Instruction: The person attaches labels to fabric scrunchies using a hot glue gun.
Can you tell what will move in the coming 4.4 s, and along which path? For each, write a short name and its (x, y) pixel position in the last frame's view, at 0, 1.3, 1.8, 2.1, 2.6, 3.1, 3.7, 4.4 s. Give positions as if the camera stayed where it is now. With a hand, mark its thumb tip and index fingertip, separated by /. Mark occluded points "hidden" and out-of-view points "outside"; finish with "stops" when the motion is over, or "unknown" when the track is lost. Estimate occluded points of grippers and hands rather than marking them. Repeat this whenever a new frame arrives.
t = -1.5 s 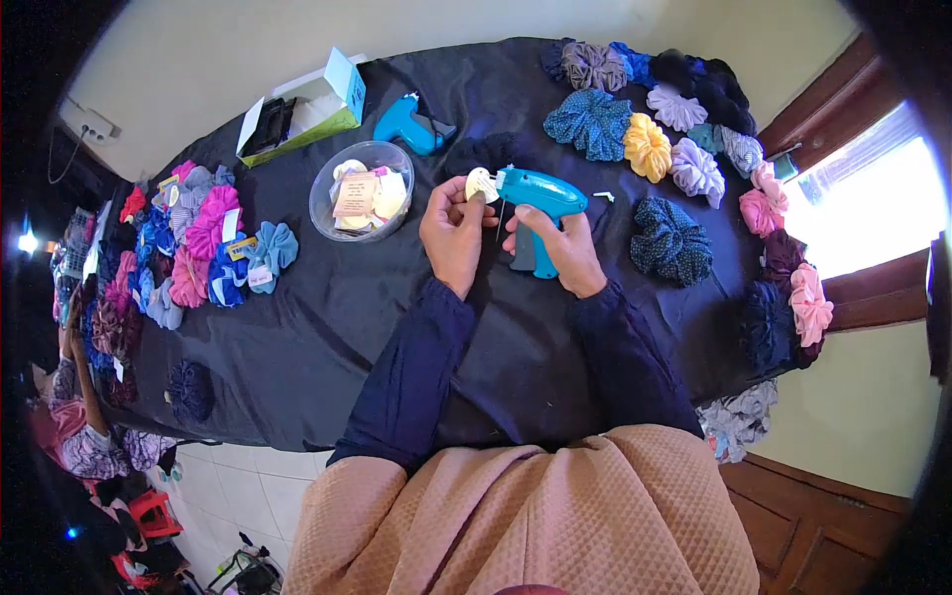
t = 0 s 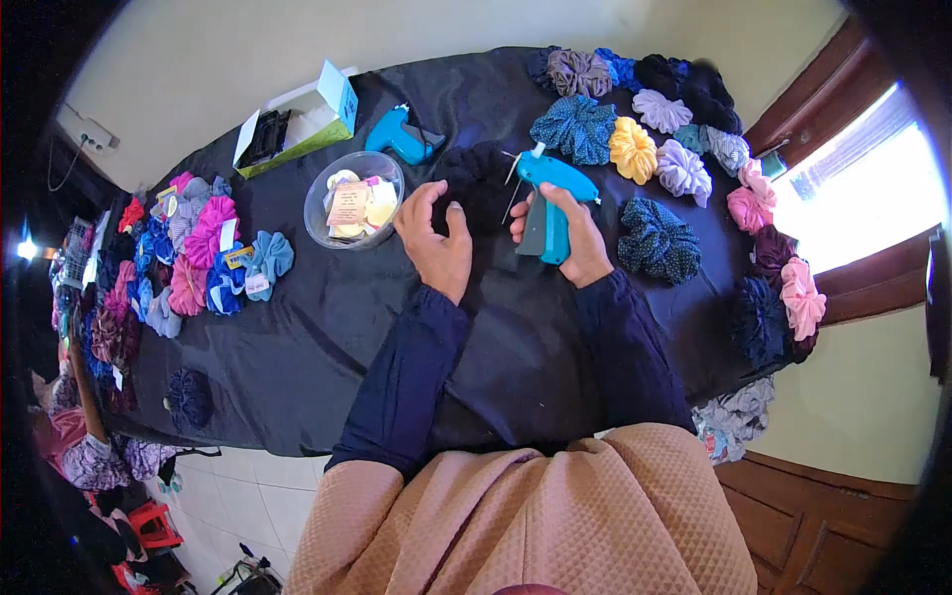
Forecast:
teal tagging gun: (553, 190) (549, 191) (548, 193) (562, 186) (533, 202) (528, 204) (534, 203) (535, 200)
cream heart-shaped label: (512, 168) (505, 172) (500, 175) (521, 162) (488, 190) (482, 190) (490, 184) (494, 181)
black scrunchie: (476, 181) (470, 200) (480, 206) (486, 206) (474, 206) stops
left hand: (453, 206)/(443, 184) (475, 209)/(463, 199) (465, 210)/(448, 180) (464, 207)/(447, 187) (458, 203)/(443, 192) (467, 207)/(453, 197) (480, 214)/(470, 196) (483, 210)/(472, 184)
right hand: (545, 185)/(527, 199) (543, 187)/(526, 202) (538, 189)/(522, 200) (555, 181)/(538, 197) (520, 209)/(509, 205) (515, 211)/(507, 205) (519, 209)/(510, 206) (521, 206)/(511, 205)

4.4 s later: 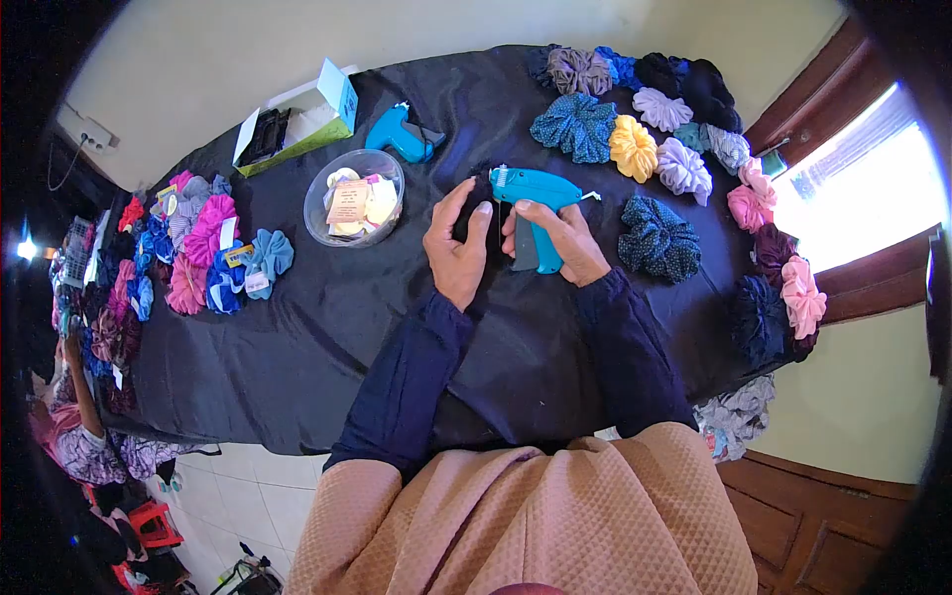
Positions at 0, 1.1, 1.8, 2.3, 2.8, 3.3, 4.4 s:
teal tagging gun: (535, 198) (533, 199) (532, 203) (533, 200) (546, 189) (586, 183) (577, 181)
cream heart-shaped label: (494, 178) (495, 173) (481, 187) (489, 185) (481, 180) (494, 204) (354, 185)
black scrunchie: (478, 204) (484, 202) (481, 211) (480, 211) (476, 217) (490, 218) (374, 202)
left hand: (483, 208)/(472, 182) (487, 208)/(474, 178) (484, 210)/(474, 184) (480, 205)/(468, 185) (454, 200)/(448, 189) (458, 206)/(456, 193) (323, 191)/(319, 168)
right hand: (521, 203)/(512, 203) (517, 198)/(507, 201) (508, 200)/(505, 213) (515, 198)/(508, 209) (542, 176)/(523, 202) (602, 162)/(569, 174) (582, 161)/(557, 175)

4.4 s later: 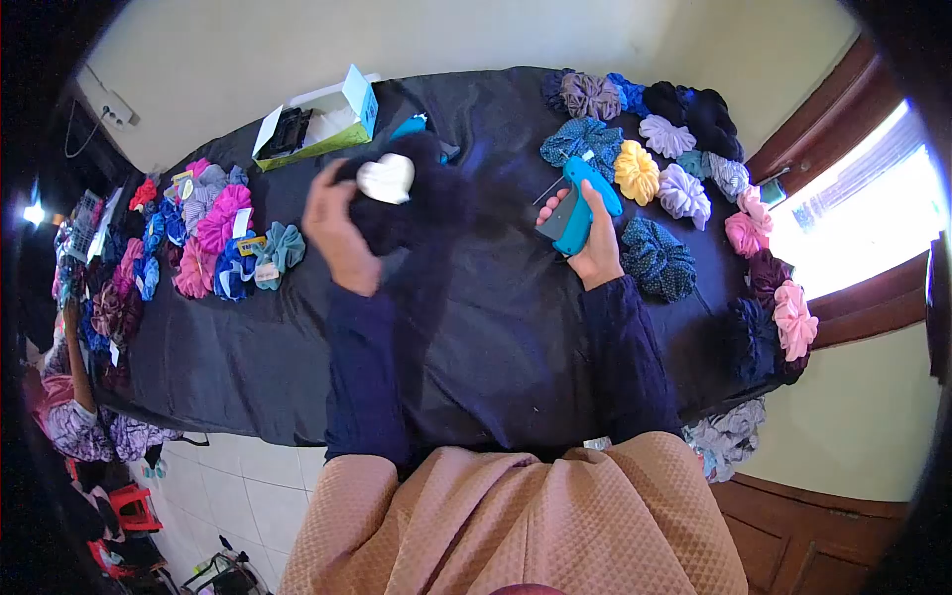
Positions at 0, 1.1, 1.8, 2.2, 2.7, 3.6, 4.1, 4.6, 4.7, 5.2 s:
teal tagging gun: (582, 199) (583, 198) (579, 197) (576, 197) (624, 193) (618, 193) (611, 192) stops
cream heart-shaped label: (387, 178) (237, 224) (200, 231) stops
black scrunchie: (405, 195) (211, 218) (188, 220) stops
teal polka-dot scrunchie: (580, 144) (580, 144) (580, 144) (580, 144) (580, 144) (580, 144) (562, 161) (531, 217) stops
left hand: (344, 189)/(342, 166) (275, 219)/(245, 214) (235, 219)/(211, 216) (373, 235)/(358, 210) (480, 250)/(481, 232) (477, 250)/(479, 239) (477, 249)/(480, 238) (466, 246)/(473, 231) (454, 242)/(461, 226) (420, 225)/(395, 221)
right hand: (587, 181)/(563, 193) (586, 183)/(563, 194) (579, 182)/(556, 193) (574, 184)/(555, 193) (617, 186)/(615, 172) (619, 185)/(610, 176) (607, 190)/(592, 180) (609, 189)/(582, 192) stops

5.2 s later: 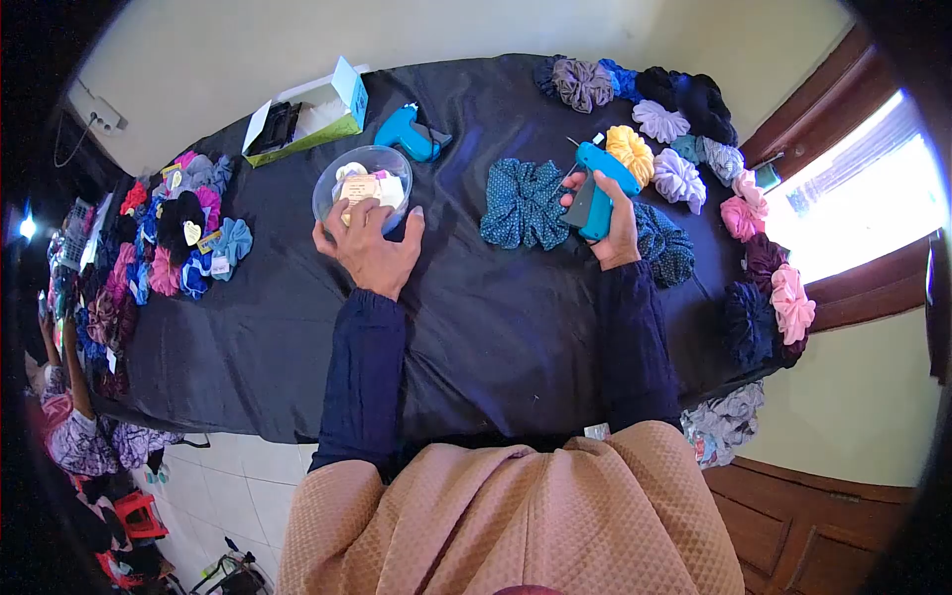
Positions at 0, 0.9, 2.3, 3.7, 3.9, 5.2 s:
clear plastic tub of labels: (361, 192) (372, 191) (380, 184) stops
left hand: (414, 215)/(389, 212) (417, 216)/(392, 215) (456, 205)/(408, 199) (446, 207)/(414, 201) stops

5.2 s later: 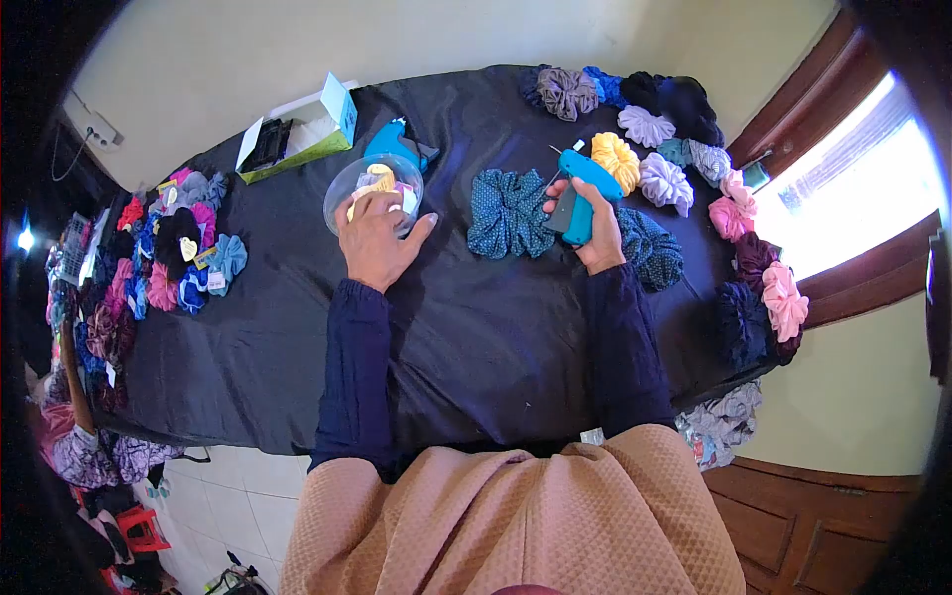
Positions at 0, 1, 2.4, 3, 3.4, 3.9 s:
teal tagging gun: hidden (581, 188) (535, 204) stops
small white rectangular label: hidden (416, 175) (487, 209) stops
left hand: (430, 220)/(403, 218) (416, 202)/(412, 192) (488, 227)/(478, 226) (492, 222)/(485, 225) (490, 222)/(481, 225) (482, 220)/(477, 221)

